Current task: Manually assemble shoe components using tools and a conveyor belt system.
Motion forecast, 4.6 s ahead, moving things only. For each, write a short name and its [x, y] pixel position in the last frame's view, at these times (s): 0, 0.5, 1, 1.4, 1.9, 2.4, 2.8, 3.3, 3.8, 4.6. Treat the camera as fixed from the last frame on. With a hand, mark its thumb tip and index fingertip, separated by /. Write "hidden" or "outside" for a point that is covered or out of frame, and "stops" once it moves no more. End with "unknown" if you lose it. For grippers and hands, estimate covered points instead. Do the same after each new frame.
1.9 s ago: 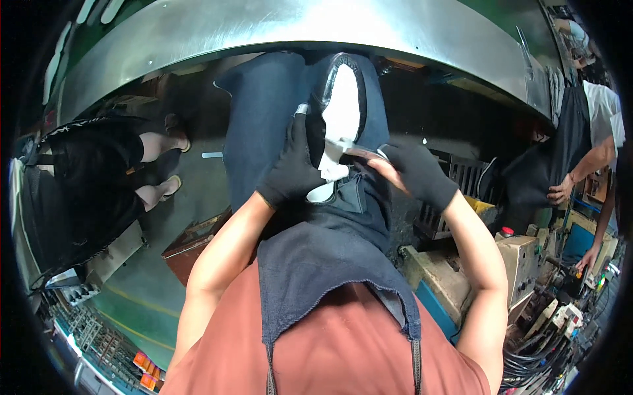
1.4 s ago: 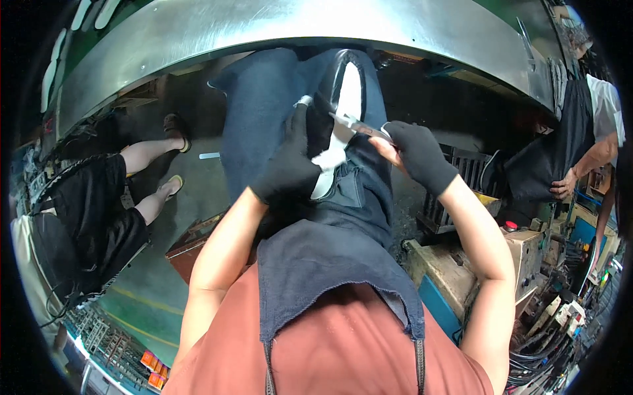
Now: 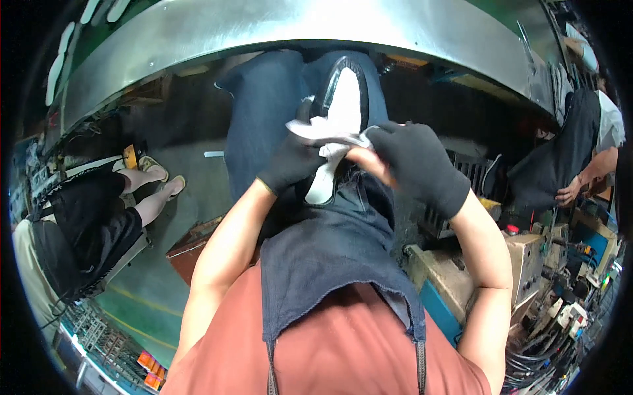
metal lasting pliers: [334, 136] [367, 134] [389, 156] [390, 159] [392, 153] [399, 152] [399, 149] [399, 152] [392, 139] [334, 165]
black shoe with white insole: [338, 126] [335, 127] outside outside stops
black shoe with white insole: hidden hidden outside outside outside outside outside outside outside [273, 140]
left hand: [339, 157]/[325, 118] [343, 159]/[309, 95] outside [312, 96]/[306, 80] [243, 53]/[241, 54] outside outside outside outside [273, 75]/[301, 71]
right hand: [353, 160]/[374, 150] [373, 148]/[378, 162] [395, 162]/[367, 188] [392, 167]/[370, 185] [399, 159]/[373, 185] [401, 156]/[374, 175] [404, 155]/[379, 175] [403, 155]/[374, 175] [395, 146]/[368, 170] [346, 189]/[325, 204]

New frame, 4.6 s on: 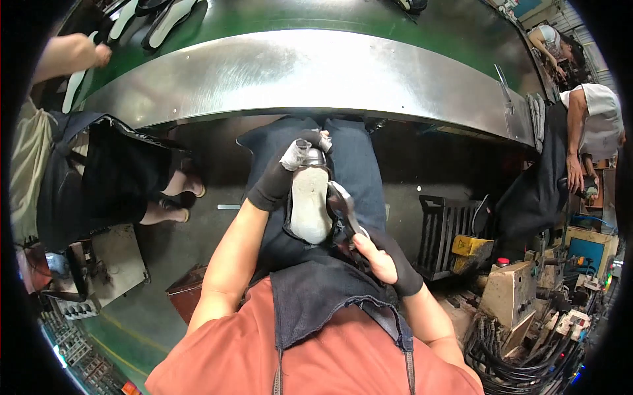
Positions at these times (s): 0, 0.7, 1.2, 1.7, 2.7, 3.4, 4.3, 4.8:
metal lasting pliers: [348, 214] [325, 205] [321, 241] [328, 225] [347, 181] [336, 181] [360, 208] [345, 221]
black shoe with white insole: [311, 196] [298, 198] [298, 207] [302, 252] [321, 192] [321, 188] [329, 186] [335, 183]
left hand: [311, 150]/[327, 146] [273, 144]/[318, 154] [254, 197]/[316, 182] [306, 248]/[312, 214] [296, 173]/[308, 165] [301, 171]/[321, 172] [335, 224]/[306, 198] [329, 216]/[331, 207]
right hand: [358, 231]/[341, 244] [328, 217]/[326, 233] [316, 258]/[322, 260] [343, 306]/[348, 286] [352, 201]/[344, 220] [346, 190]/[364, 189] [368, 220]/[376, 228] [355, 228]/[367, 227]

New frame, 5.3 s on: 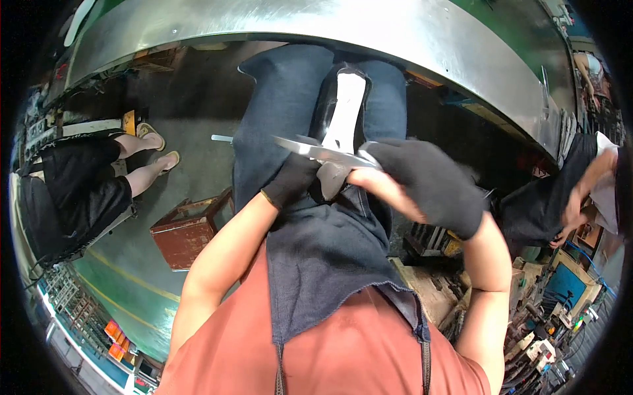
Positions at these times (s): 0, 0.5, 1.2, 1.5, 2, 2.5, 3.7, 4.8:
metal lasting pliers: [331, 156] [378, 157] [378, 175] [312, 195] [312, 235] [395, 200] [379, 151] [376, 140]
black shoe with white insole: [341, 128] [347, 131] [350, 129] [352, 130] [347, 132] [308, 132] [352, 107] [354, 117]
left hand: [329, 160]/[331, 157] [334, 159]/[341, 149] [332, 165]/[325, 156] [332, 193]/[328, 168] [344, 189]/[336, 167] [303, 112]/[283, 55] [334, 134]/[317, 99] [327, 100]/[333, 92]
right hand: [353, 183]/[370, 176] [389, 173]/[400, 183] [392, 194]/[401, 202] [340, 211]/[351, 194] [336, 249]/[353, 227] [400, 226]/[407, 226] [392, 167]/[411, 170] [387, 157]/[396, 167]

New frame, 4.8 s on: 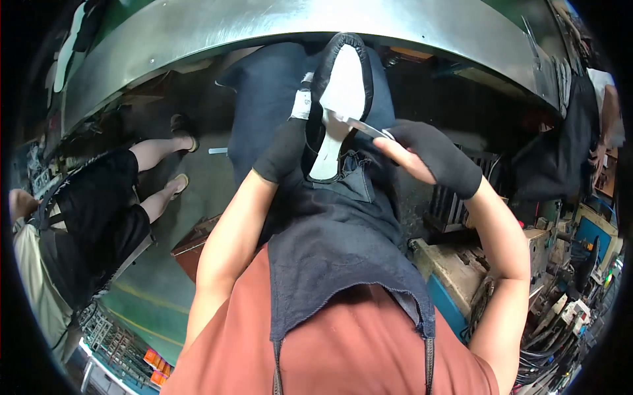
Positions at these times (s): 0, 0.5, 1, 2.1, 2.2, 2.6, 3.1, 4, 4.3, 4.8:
metal lasting pliers: [364, 128] [383, 136] [338, 176] [346, 163] [320, 184] [395, 155] [369, 114] [385, 148] [380, 152] [382, 138]
black shoe with white insole: [338, 109] [348, 114] [348, 118] [351, 121] [357, 119] [346, 120] [346, 126] hidden hidden hidden
left hand: [306, 99]/[313, 88] [338, 115]/[312, 87] [355, 168]/[306, 96] [353, 136]/[326, 93] [357, 159]/[329, 97] [327, 88]/[333, 91] [353, 147]/[324, 86] [379, 67]/[389, 52] [289, 26]/[293, 10] outside
right hand: [378, 144]/[391, 152] [399, 151]/[415, 152] [360, 197]/[375, 181] [375, 192]/[391, 178] [366, 196]/[381, 174] [414, 178]/[424, 181] [382, 141]/[390, 142] [383, 162]/[373, 182] [382, 164]/[374, 187] [384, 146]/[372, 167]

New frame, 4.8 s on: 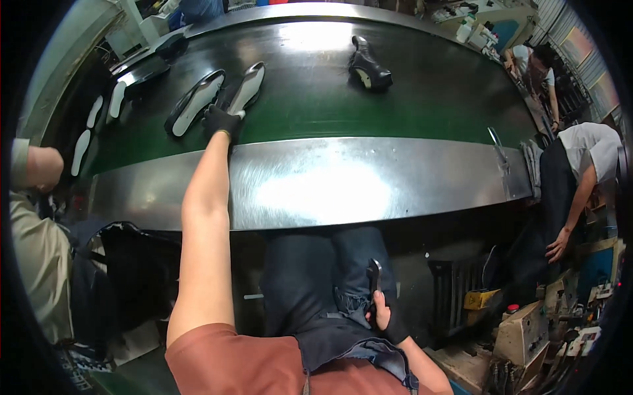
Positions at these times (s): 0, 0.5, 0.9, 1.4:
metal lasting pliers: [375, 283] [374, 276] [380, 284] [346, 312]
black shoe with white insole: [244, 91] [238, 94] [300, 305] [340, 340]
left hand: [240, 113]/[211, 105] [232, 109]/[241, 109] [285, 266]/[281, 239] [311, 274]/[335, 269]
right hand: [377, 290]/[369, 305] [377, 283]/[366, 307] [383, 296]/[373, 309] [355, 328]/[343, 333]

